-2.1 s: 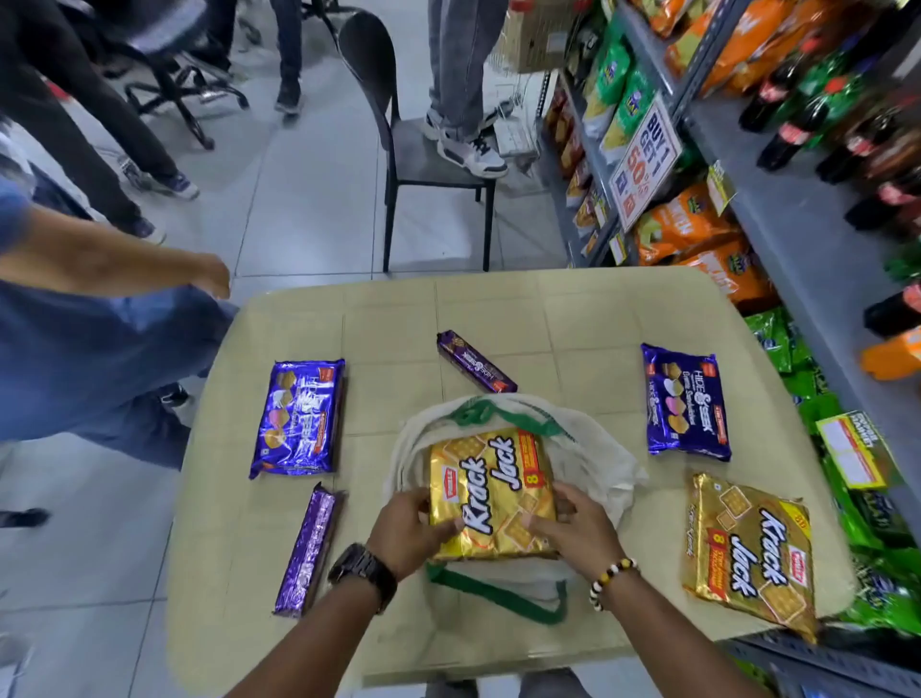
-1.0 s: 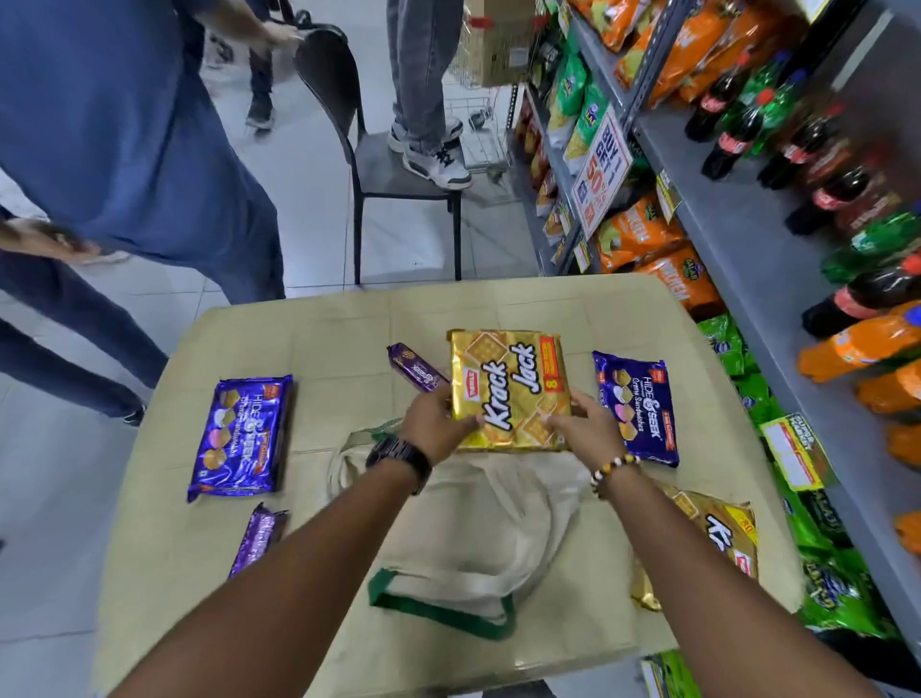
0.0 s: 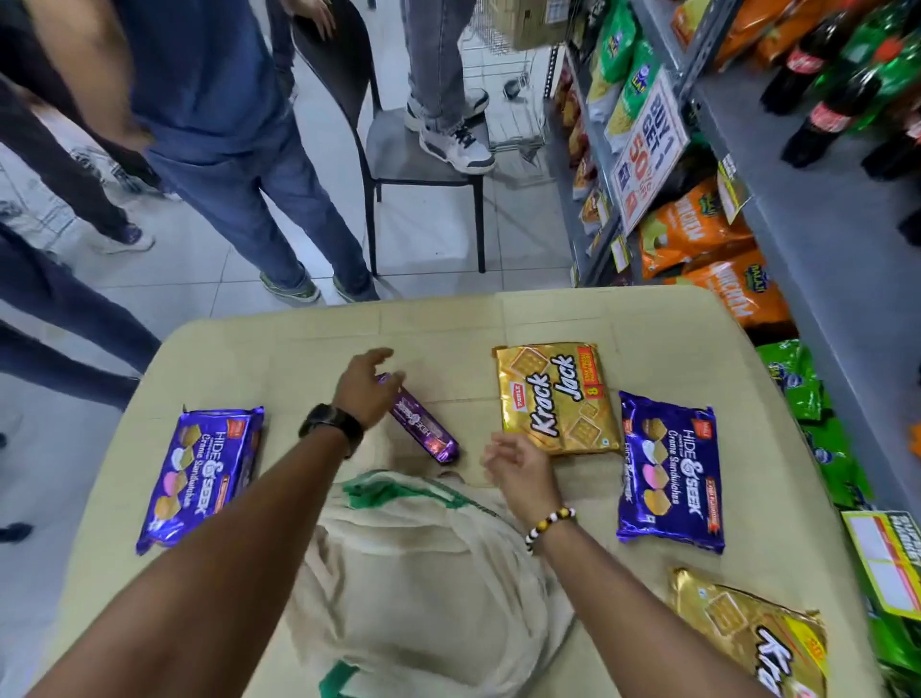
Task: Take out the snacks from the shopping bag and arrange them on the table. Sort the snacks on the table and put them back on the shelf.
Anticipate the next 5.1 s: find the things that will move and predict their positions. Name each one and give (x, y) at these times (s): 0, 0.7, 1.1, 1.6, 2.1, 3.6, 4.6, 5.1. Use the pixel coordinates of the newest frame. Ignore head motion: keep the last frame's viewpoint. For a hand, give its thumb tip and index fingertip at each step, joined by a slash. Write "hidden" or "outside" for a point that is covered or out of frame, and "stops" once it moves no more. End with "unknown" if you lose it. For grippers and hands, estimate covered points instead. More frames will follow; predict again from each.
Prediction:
wide blue Hide & Seek creme sandwich pack: (202, 475) (202, 475) (202, 475) (202, 475) (202, 475) (211, 453) (707, 480) (710, 484)
slim purple Hide & Seek biscuit pack: (420, 422) (390, 427) (250, 553) (181, 647) (179, 647) (201, 609) stops
left hand: (401, 378)/(390, 359) (331, 394)/(334, 407) (144, 606)/(163, 608) outside outside (187, 479)/(163, 468) (708, 430)/(718, 397) (714, 425)/(737, 398)
right hand: (488, 465)/(489, 445) (426, 443)/(425, 439) (279, 534)/(280, 517) (186, 606)/(193, 575) (182, 626)/(178, 582) (251, 426)/(259, 402) (713, 539)/(729, 546) (692, 530)/(697, 534)

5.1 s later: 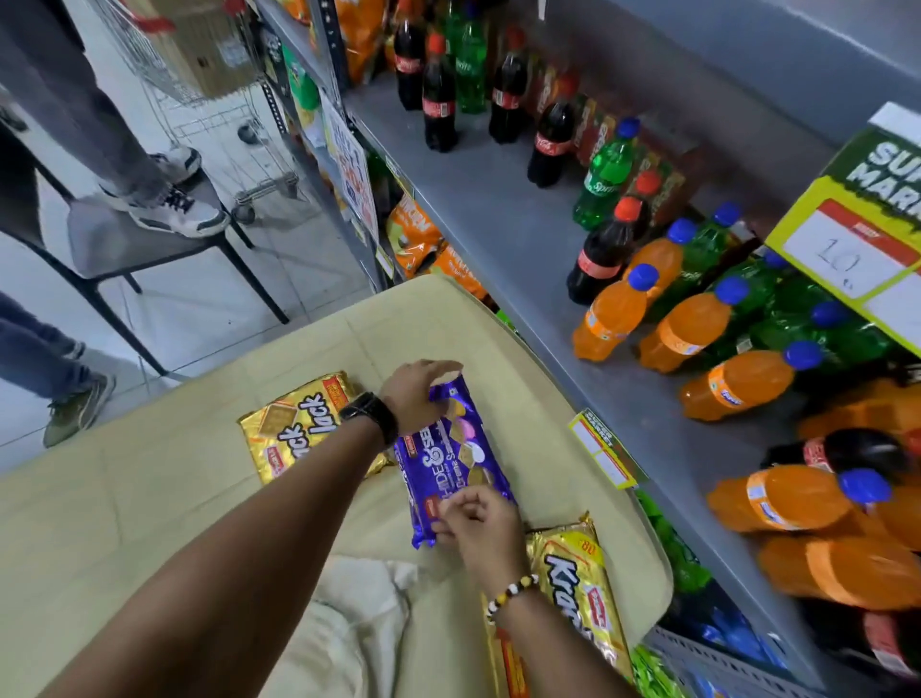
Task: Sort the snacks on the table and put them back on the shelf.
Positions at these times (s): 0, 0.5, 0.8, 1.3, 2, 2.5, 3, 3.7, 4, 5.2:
gold Krack Jack biscuit pack: (568, 604) (548, 614) (544, 633) (366, 555) (297, 444) stops
wide blue Hide & Seek creme sandwich pack: (449, 461) (439, 447) (439, 447) (439, 447) (439, 447) (436, 457) (437, 449) (497, 514) (509, 511) hidden
wide blue Hide & Seek creme sandwich pack: (389, 505) (389, 505) (389, 505) (389, 505) (389, 505) (409, 517) hidden hidden hidden hidden
left hand: (442, 403)/(456, 368) (499, 619)/(469, 576) (503, 641)/(481, 594) (314, 571)/(286, 532) (256, 455)/(245, 444) (394, 499)/(382, 476) (440, 480)/(437, 474) (534, 600)/(512, 577) (474, 490)/(453, 448) unknown
right hand: (447, 511)/(450, 513) (585, 593)/(594, 575) (575, 620)/(587, 591) (417, 539)/(432, 497) (336, 430)/(346, 423) (461, 439)/(470, 405) (455, 451)/(453, 436) (520, 499)/(522, 458) (558, 543)/(601, 508) unknown

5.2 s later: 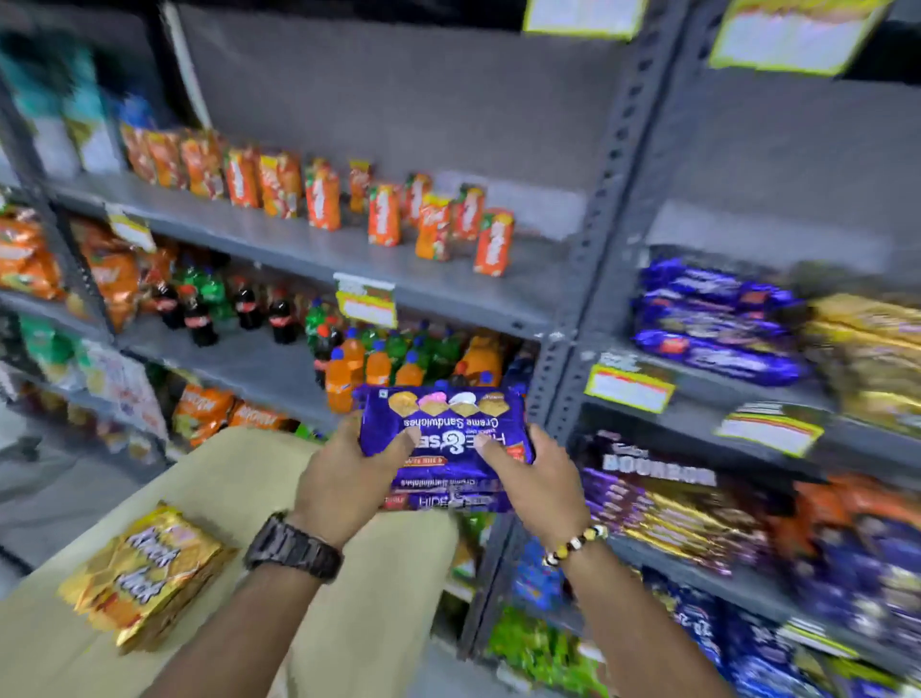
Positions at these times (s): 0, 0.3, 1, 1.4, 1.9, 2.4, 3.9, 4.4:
gold Krack Jack biscuit pack: (170, 604) hidden hidden hidden hidden hidden hidden (477, 426)
gold Krack Jack biscuit pack: (141, 567) (141, 567) (141, 567) (141, 567) (141, 567) (141, 567) (220, 420) (611, 334)
wide blue Hide & Seek creme sandwich pack: (443, 432) (670, 358) (768, 266) (765, 264) hidden hidden hidden (762, 273)
wide blue Hide & Seek creme sandwich pack: (443, 498) (673, 444) (773, 303) (779, 303) hidden hidden hidden (764, 320)
left hand: (413, 430)/(394, 435) (657, 347)/(612, 361) (740, 250)/(715, 277) (752, 274)/(704, 258) (378, 556)/(326, 515) (103, 654)/(27, 645) (194, 424)/(171, 439) (570, 317)/(481, 354)
right hand: (481, 439)/(491, 436) (749, 370)/(766, 414) (829, 270)/(847, 320) (820, 273)/(855, 250) (455, 488)/(446, 433) (217, 555)/(212, 510) (243, 426)/(262, 420) (631, 346)/(612, 339)

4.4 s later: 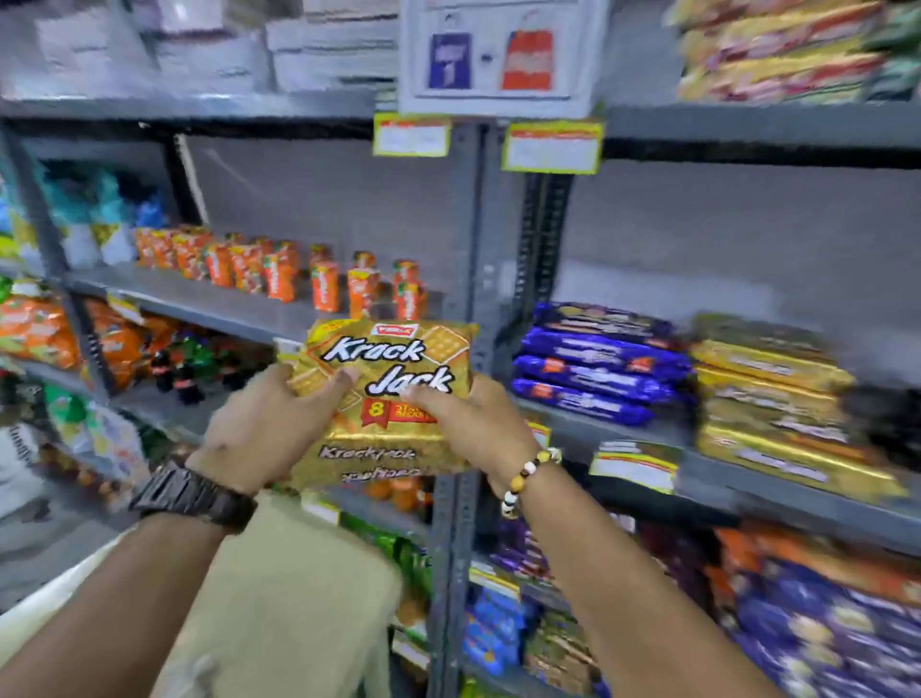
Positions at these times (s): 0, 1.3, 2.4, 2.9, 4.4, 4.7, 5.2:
gold Krack Jack biscuit pack: (380, 472) (825, 428) hidden hidden (839, 433) stops
gold Krack Jack biscuit pack: (386, 379) (830, 354) hidden hidden (825, 365) stops
slim purple Hide & Seek biscuit pack: outside outside outside outside (715, 488) outside outside
slim purple Hide & Seek biscuit pack: hidden hidden hidden hidden (710, 533) outside outside
left hand: (352, 367)/(313, 400) (818, 331)/(751, 325) outside outside (628, 560)/(614, 497) outside outside
right hand: (402, 388)/(411, 384) (876, 346)/(913, 355) outside outside (796, 577)/(790, 505) outside outside

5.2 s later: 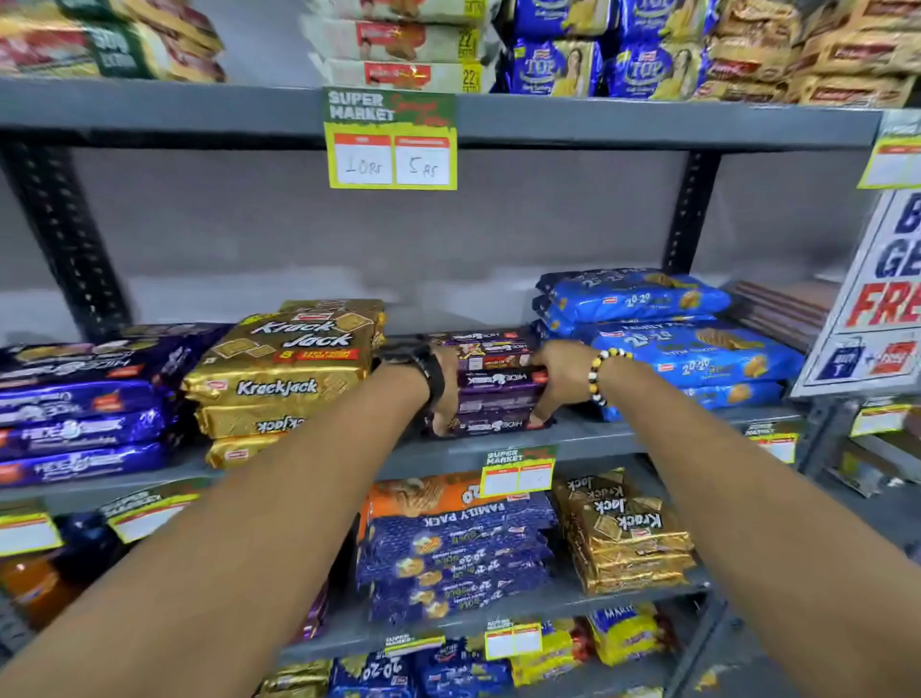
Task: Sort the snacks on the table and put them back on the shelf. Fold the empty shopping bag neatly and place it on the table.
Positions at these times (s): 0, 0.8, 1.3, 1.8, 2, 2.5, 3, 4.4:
left hand: (446, 433)/(439, 379) (468, 408)/(414, 363) (491, 433)/(450, 366) (108, 666)/(47, 594) outside unknown
right hand: (527, 427)/(529, 390) (512, 396)/(541, 364) (506, 401)/(549, 341) (171, 565)/(187, 476) outside outside outside outside

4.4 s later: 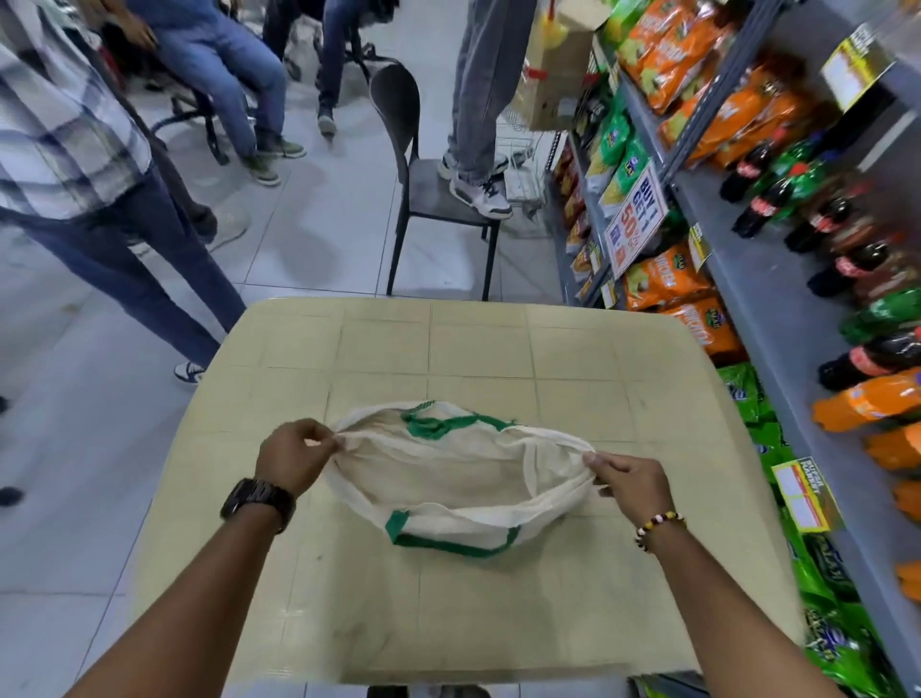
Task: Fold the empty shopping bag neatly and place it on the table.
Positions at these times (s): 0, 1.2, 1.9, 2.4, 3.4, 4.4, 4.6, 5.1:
cream cloth bag with green handles: (460, 478) (448, 405) (466, 309) (427, 499) (422, 470) (417, 466) (452, 461) (485, 450)
left hand: (342, 442)/(333, 449) (249, 291)/(270, 281) (237, 302)/(268, 298) (262, 562)/(287, 550) (296, 462)/(269, 441) (310, 485)/(303, 500) (411, 461)/(405, 475) (515, 472)/(504, 451)
right hand: (587, 460)/(589, 458) (689, 335)/(675, 337) (694, 345)/(676, 329) (596, 588)/(581, 575) (521, 438)/(537, 404) (328, 418)/(312, 423) (413, 395)/(388, 402) (561, 434)/(540, 417)

